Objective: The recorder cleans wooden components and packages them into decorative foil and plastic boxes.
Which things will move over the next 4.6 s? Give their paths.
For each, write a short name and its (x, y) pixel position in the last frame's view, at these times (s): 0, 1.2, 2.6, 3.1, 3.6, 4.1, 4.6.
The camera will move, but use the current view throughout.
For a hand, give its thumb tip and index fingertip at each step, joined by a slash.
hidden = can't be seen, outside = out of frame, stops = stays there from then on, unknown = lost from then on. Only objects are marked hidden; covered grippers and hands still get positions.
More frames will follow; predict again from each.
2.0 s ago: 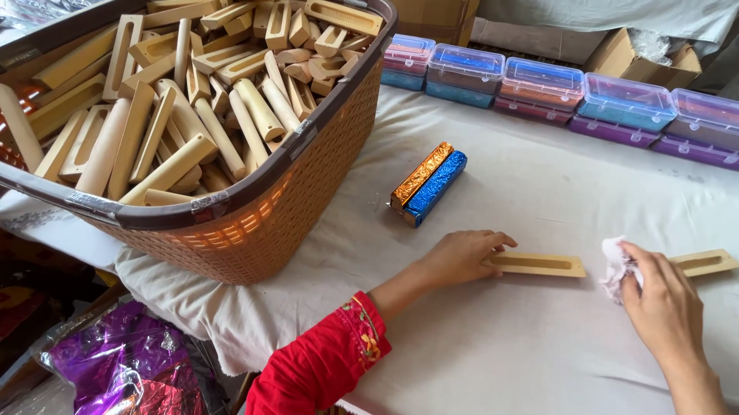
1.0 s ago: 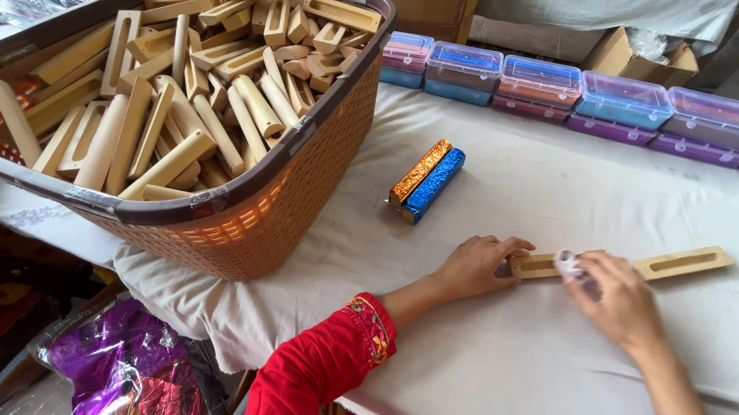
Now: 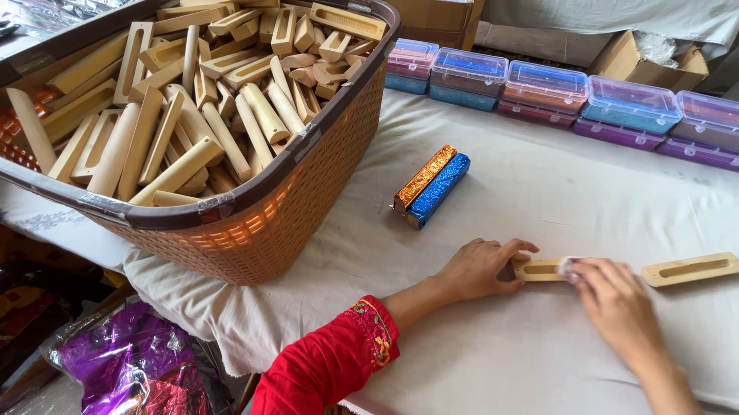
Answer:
slotted wooden piece: (552, 270) (572, 272) (558, 269) (538, 265) (549, 267) (544, 270) (552, 277)
crumpled white cloth: (568, 269) (524, 275) (576, 265) (561, 261) (572, 263) (561, 266) (581, 275)
left hand: (521, 284)/(532, 249) (516, 290)/(531, 243) (524, 281)/(532, 251) (519, 273)/(511, 260) (518, 283)/(521, 245) (520, 284)/(523, 247) (521, 290)/(520, 256)
right hand: (573, 281)/(576, 268) (544, 288)/(537, 273) (591, 281)/(581, 269) (575, 275)/(558, 254) (561, 277)/(557, 262) (568, 279)/(560, 269) (584, 286)/(569, 272)

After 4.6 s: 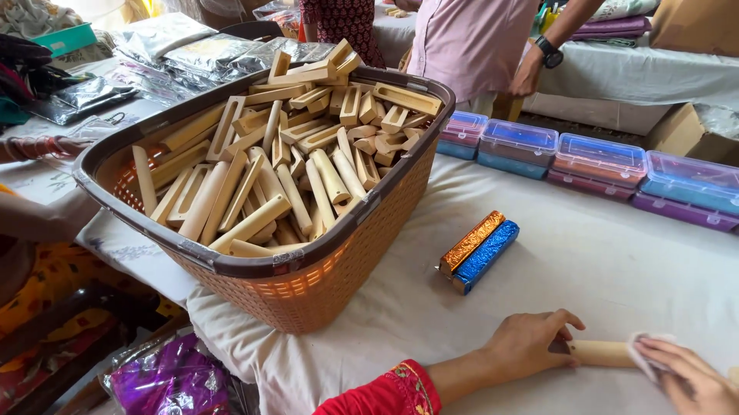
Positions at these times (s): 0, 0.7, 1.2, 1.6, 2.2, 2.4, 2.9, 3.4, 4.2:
slotted wooden piece: (614, 354) (608, 349) (605, 354) (611, 343) (628, 338) (644, 341) (615, 352) (664, 351) (638, 346)
crumpled white cloth: (649, 354) (631, 346) (630, 351) (644, 346) (648, 340) (609, 340) (636, 348) (630, 342) (612, 342)
left hand: (578, 364)/(576, 327) (575, 359)/(571, 325) (574, 359)/(572, 327) (567, 351)/(566, 326) (572, 353)/(561, 328) (570, 354)/(566, 329) (578, 366)/(568, 338) (579, 363)/(566, 338) (581, 374)/(569, 336)
right hand: (654, 368)/(635, 349) (639, 367)/(625, 346) (641, 368)/(621, 342) (666, 370)/(641, 344) (654, 362)/(636, 334) (622, 351)/(604, 324) (650, 361)/(635, 338) (647, 354)/(631, 325) (625, 361)/(612, 334)

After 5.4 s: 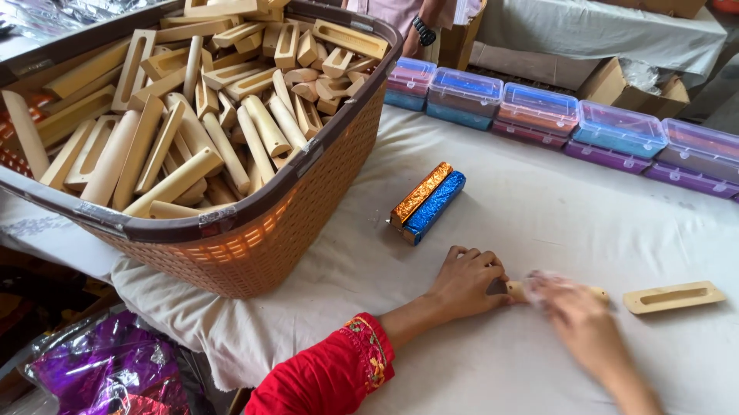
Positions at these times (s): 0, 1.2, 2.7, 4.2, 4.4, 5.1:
slotted wooden piece: (554, 293) (554, 289) (561, 296) (534, 285) (534, 284) (544, 283)
crumpled white cloth: (538, 287) (534, 285) (534, 289) (552, 279) (552, 280) (535, 285)
left hand: (511, 304)/(500, 284) (509, 301)/(498, 282) (512, 295)/(503, 283) (512, 300)/(501, 261) stops
right hand: (548, 306)/(539, 282) (536, 312)/(523, 288) (545, 306)/(530, 285) (563, 300)/(547, 284) (567, 299)/(550, 281) (542, 300)/(537, 284)

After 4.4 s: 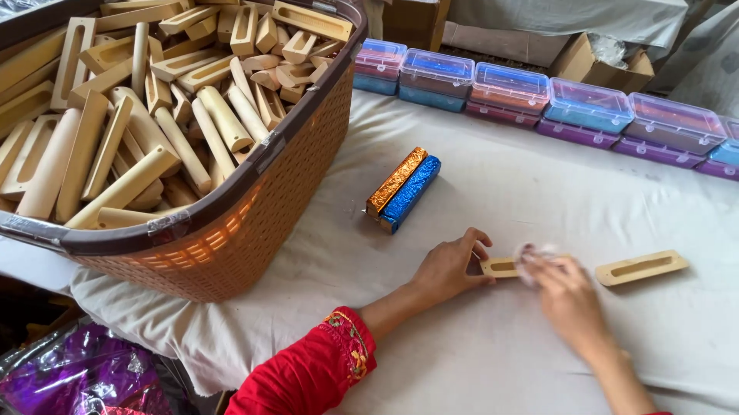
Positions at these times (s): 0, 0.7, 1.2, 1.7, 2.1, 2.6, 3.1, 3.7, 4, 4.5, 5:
slotted wooden piece: (515, 267) (525, 265) (529, 266) (524, 267) (532, 271) (546, 273) (518, 262) (528, 271) (534, 273) stops
crumpled white cloth: (532, 262) (519, 268) (523, 267) (525, 265) (520, 269) (509, 264) (548, 256) (592, 259) (608, 269) (605, 265) (733, 295)
left hand: (494, 283)/(483, 245) (489, 284)/(483, 246) (489, 282)/(485, 245) (490, 280)/(483, 245) (489, 280)/(484, 243) (488, 275)/(490, 241) (484, 271)/(480, 243) (485, 277)/(482, 249) (486, 276)/(486, 257) (483, 277)/(484, 268) (487, 275)/(487, 266)
right hand: (547, 279)/(530, 263) (523, 282)/(518, 267) (529, 281)/(519, 267) (539, 282)/(524, 269) (524, 286)/(511, 269) (508, 285)/(496, 270) (550, 266)/(545, 266) (594, 267)/(584, 256) (599, 281)/(596, 260) (595, 276)/(594, 252) (735, 298)/outside

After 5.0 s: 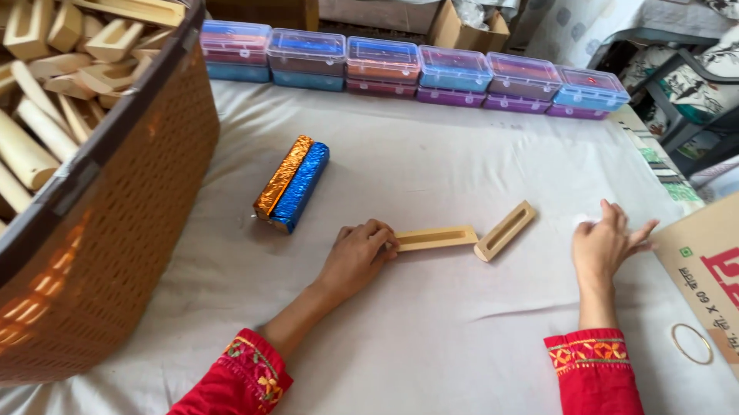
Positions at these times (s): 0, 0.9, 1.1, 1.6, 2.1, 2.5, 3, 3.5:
slotted wooden piece: (433, 239) (430, 244) (418, 248) (428, 248) stops
slotted wooden piece: (506, 231) (467, 192) (423, 241) (430, 241) stops
crumpled white cloth: (587, 222) (603, 240) stops
left hand: (394, 256)/(392, 247) (392, 257)/(381, 208) (395, 254)/(389, 212) (394, 253)/(390, 222) (393, 256)/(385, 219) stops
right hand: (590, 223)/(600, 204) (482, 212)/(482, 191) (444, 236)/(432, 230) (440, 258)/(437, 228) (453, 258)/(448, 230) (451, 261)/(447, 225) (451, 257)/(449, 223) (587, 192)/(589, 180)

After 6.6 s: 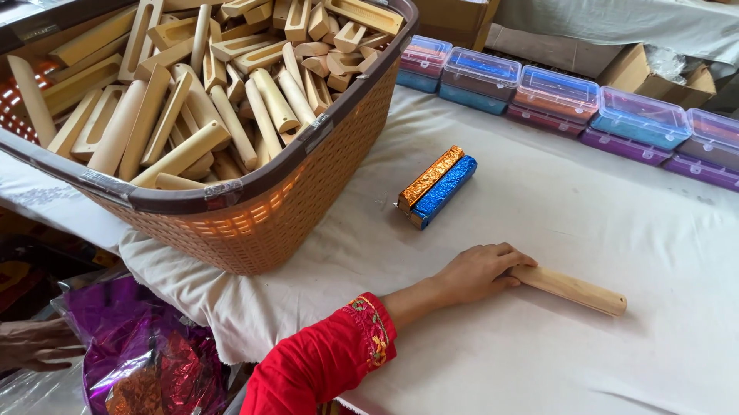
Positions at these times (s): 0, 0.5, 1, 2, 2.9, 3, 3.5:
slotted wooden piece: (563, 296) (560, 295) (543, 278) (525, 227) (551, 188) (559, 197) hidden
slotted wooden piece: (566, 288) (563, 287) (546, 271) (526, 220) (547, 182) (554, 191) (535, 248)
purple and silver foil sheet: hidden hidden hidden (622, 355) (564, 340) (560, 332) (549, 350)
left hand: (519, 286)/(532, 264) (514, 284)/(527, 262) (502, 275)/(512, 255) (490, 232)/(492, 208) (493, 215)/(499, 209) (498, 220)/(503, 212) (512, 254)/(523, 230)

